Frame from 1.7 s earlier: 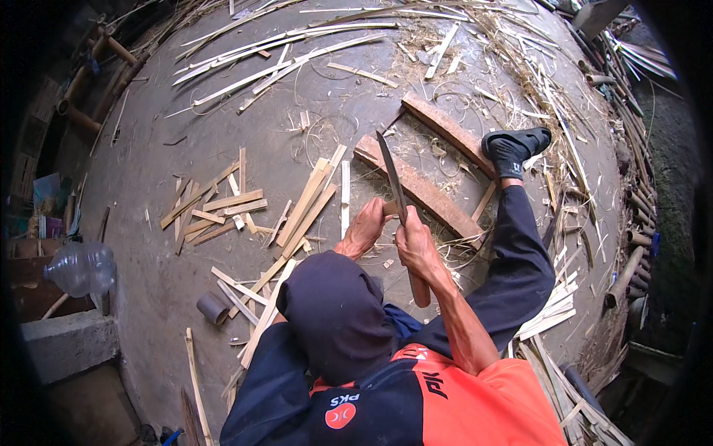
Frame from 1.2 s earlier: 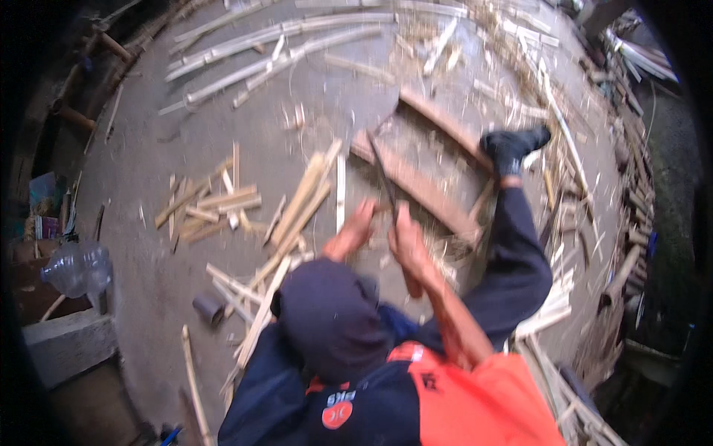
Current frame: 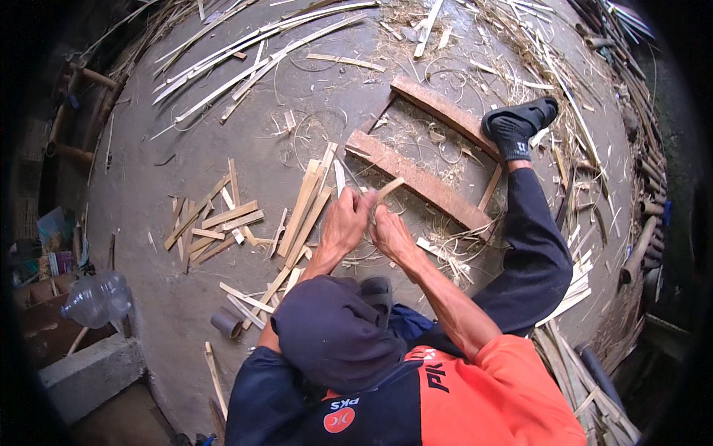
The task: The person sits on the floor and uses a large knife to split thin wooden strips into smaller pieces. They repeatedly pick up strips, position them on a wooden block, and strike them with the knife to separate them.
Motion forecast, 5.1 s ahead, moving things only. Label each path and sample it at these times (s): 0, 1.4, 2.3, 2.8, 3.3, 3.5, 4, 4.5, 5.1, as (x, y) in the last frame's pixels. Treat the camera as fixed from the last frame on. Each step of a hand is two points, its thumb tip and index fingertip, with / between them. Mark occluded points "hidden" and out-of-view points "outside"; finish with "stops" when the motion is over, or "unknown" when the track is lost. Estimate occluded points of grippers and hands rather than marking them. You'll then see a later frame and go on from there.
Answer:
large knife with wooden handle: (365, 198) (409, 193) (400, 184) (405, 190) (410, 189) (416, 187) (405, 193) (409, 189) (473, 143)
short pale bamboo strip: (384, 192) (405, 176) (402, 174) (405, 179) (404, 173) (410, 171) (409, 168) (408, 167) (454, 187)
left hand: (369, 194)/(358, 207) (394, 173)/(385, 193) (386, 175)/(382, 189) (394, 183)/(387, 195) (393, 173)/(390, 187) (398, 170)/(395, 186) (398, 171)/(391, 187) (397, 163)/(389, 182) (379, 186)/(374, 155)
right hand: (374, 223)/(380, 214) (408, 218)/(417, 213) (403, 215)/(414, 215) (401, 209)/(411, 208) (414, 205)/(418, 203) (417, 206)/(423, 205) (403, 213)/(408, 212) (415, 221)/(423, 219) (452, 175)/(463, 169)

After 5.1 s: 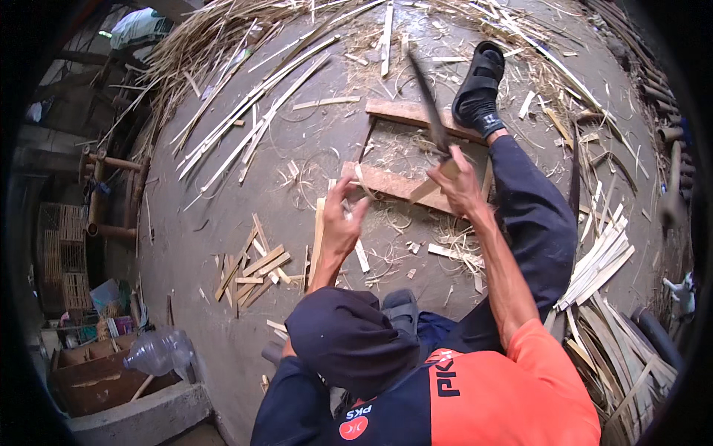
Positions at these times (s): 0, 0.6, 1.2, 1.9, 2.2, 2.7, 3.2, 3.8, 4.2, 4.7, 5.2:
large knife with wooden handle: (439, 134) (384, 207) (399, 200) (386, 194) (407, 198) (414, 198) (425, 211) (427, 215) (439, 214) (441, 216) (431, 224)
short pale bamboo strip: (435, 182) (386, 184) (387, 191) (370, 179) (374, 177) (374, 177) (376, 180) (373, 186) (284, 242) (278, 260) (278, 260)
flat tan bamboo strip: hidden hidden hidden hidden hidden hidden hidden hidden (317, 240) (320, 232) (338, 225)
left hand: (364, 202)/(351, 176) (362, 182)/(364, 196) (356, 190)/(364, 203) (344, 172)/(348, 183) (350, 162)/(354, 175) (349, 158)/(352, 170) (349, 167)/(353, 178) (355, 173)/(358, 184) (282, 277)/(291, 277) (318, 260)/(314, 256) (335, 221)/(343, 218)
right hand: (429, 172)/(439, 162) (401, 225)/(407, 218) (417, 219)/(416, 212) (399, 213)/(403, 206) (418, 219)/(426, 211) (428, 223)/(434, 214) (435, 237)/(442, 229) (440, 240)/(448, 232) (445, 239)/(449, 235) (450, 236)/(456, 230) (433, 250)/(441, 243)

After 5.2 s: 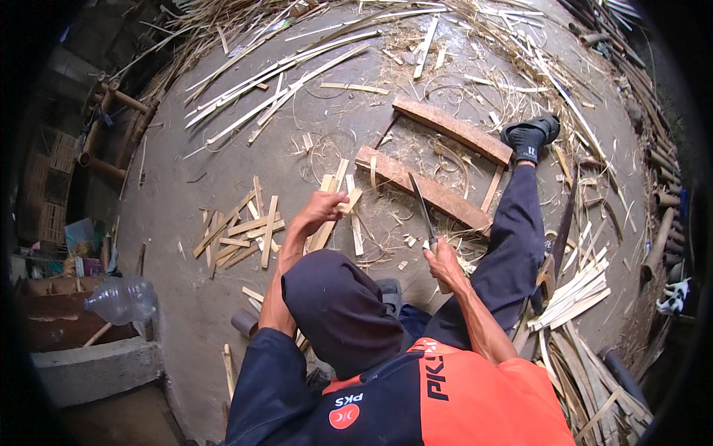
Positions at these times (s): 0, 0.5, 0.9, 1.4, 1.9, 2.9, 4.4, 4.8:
large knife with wooden handle: (429, 226) (412, 238) (399, 266) (455, 158) (446, 154) (430, 136) (428, 137) (423, 144)
flat tan bamboo strip: (346, 204) (353, 180) (323, 169) (426, 143) (430, 149) (421, 136) (427, 131) (413, 138)
flat brownish bamboo strip: (332, 221) (371, 207) (358, 243) stops
left hand: (343, 200)/(350, 201) (340, 175)/(341, 172) (303, 155)/(303, 151) (424, 142)/(428, 148) (430, 145)/(431, 155) (424, 136)/(426, 146) (421, 132)/(426, 135) (417, 125)/(407, 148)
right hand: (426, 251)/(434, 246) (411, 264)/(417, 246) (404, 285)/(404, 267) (450, 180)/(449, 163) (440, 168)/(439, 163) (432, 158)/(429, 135) (430, 156)/(436, 133) (420, 159)/(412, 144)

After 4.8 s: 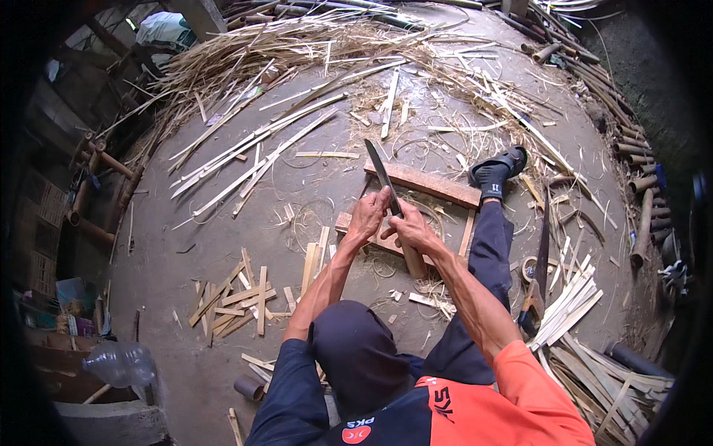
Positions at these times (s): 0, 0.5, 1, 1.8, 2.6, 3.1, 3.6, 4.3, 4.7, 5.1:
large knife with wooden handle: (394, 205) (405, 202) (405, 214) (370, 237) (366, 240) (388, 256) (396, 265) (374, 262) (389, 267) (390, 266)
flat tan bamboo strip: (384, 201) (391, 201) (390, 203) (353, 214) (355, 227) (349, 228) (340, 227) (349, 227) (352, 225) (345, 229)
left hand: (387, 188)/(382, 210) (388, 197)/(385, 213) (375, 200)/(382, 215) (339, 213)/(345, 226) (345, 223)/(344, 238) (334, 227)/(337, 244) (320, 226)/(324, 239) (331, 221)/(330, 237) (336, 210)/(340, 229) (334, 224)/(333, 239)
right hand: (394, 220)/(385, 206) (400, 212)/(395, 205) (404, 225)/(406, 227) (371, 250)/(378, 237) (368, 259)/(378, 247) (392, 271)/(401, 267) (406, 286)/(412, 281) (389, 284)/(396, 277) (393, 290)/(400, 286) (395, 290)/(404, 281)

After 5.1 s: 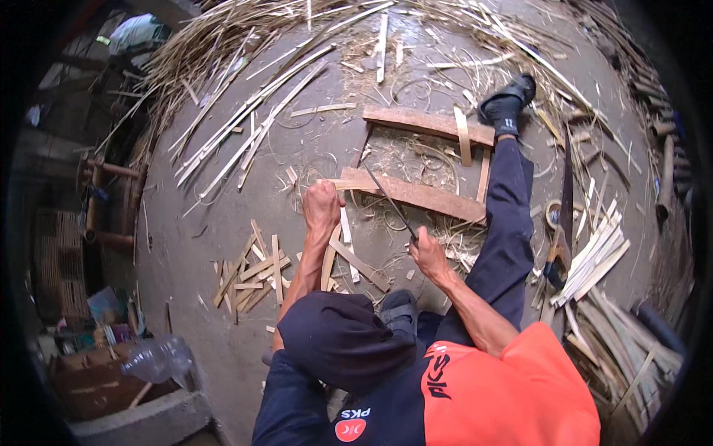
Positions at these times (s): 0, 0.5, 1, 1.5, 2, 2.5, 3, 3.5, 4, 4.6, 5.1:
large knife with wooden handle: (403, 219) (430, 232) (432, 231) (433, 230) (395, 209) (419, 209) (445, 173) (419, 158) (420, 154) (410, 150) (402, 141)
flat tan bamboo strip: (348, 185) (294, 253) (317, 249) (300, 261) stops
flat brownish bamboo strip: (359, 264) (359, 264) (359, 264) (349, 266) (308, 234) (308, 206) (397, 158) (406, 152) (409, 151) (401, 148) (392, 142)
left hand: (333, 183)/(336, 197) (275, 275)/(288, 278) (309, 273)/(316, 280) (350, 247)/(344, 252) (286, 229)/(291, 220) (321, 193)/(306, 161) (399, 153)/(402, 136) (405, 148)/(412, 150) (410, 149)/(415, 150) (406, 152)/(413, 158) (399, 139)/(402, 142)
right hand: (410, 245)/(419, 234) (437, 257)/(441, 252) (459, 248)/(461, 245) (447, 265)/(452, 263) (383, 238)/(392, 232) (405, 225)/(412, 223) (437, 188)/(439, 173) (418, 170)/(410, 159) (420, 164)/(413, 151) (410, 165)/(415, 149) (406, 159)/(403, 141)

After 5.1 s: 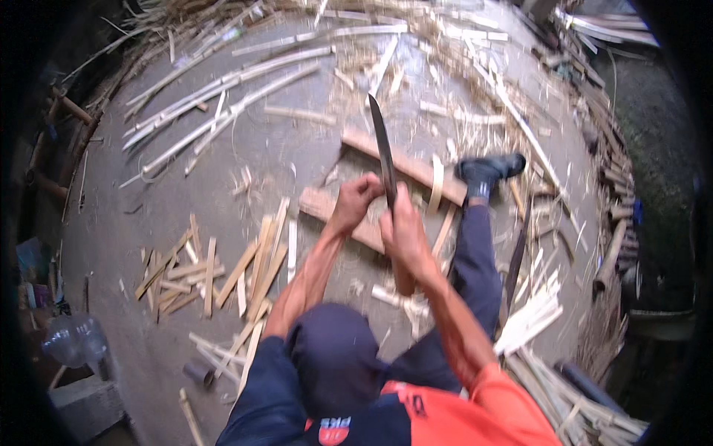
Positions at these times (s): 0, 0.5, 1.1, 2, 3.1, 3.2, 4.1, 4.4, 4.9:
large knife with wooden handle: (391, 192) (394, 206) (401, 205) (370, 204) (350, 214) (350, 226) (341, 238) (338, 241) (341, 251)
flat brownish bamboo strip: (381, 191) (384, 203) (381, 207) (370, 194) (365, 213) (365, 206) (344, 218) stops
left hand: (386, 187)/(386, 190) (385, 196)/(385, 199) (381, 171)/(355, 152) (379, 163)/(369, 167) (329, 207)/(334, 218) (320, 203)/(324, 220) (300, 204)/(308, 226) (296, 203)/(303, 226) (304, 197)/(308, 219)
right hand: (391, 212)/(392, 192) (388, 219)/(388, 204) (397, 217)/(406, 212) (369, 218)/(375, 203) (357, 245)/(366, 240) (355, 247)/(363, 242) (338, 256)/(346, 253) (340, 263)/(345, 262) (344, 274)/(351, 270)

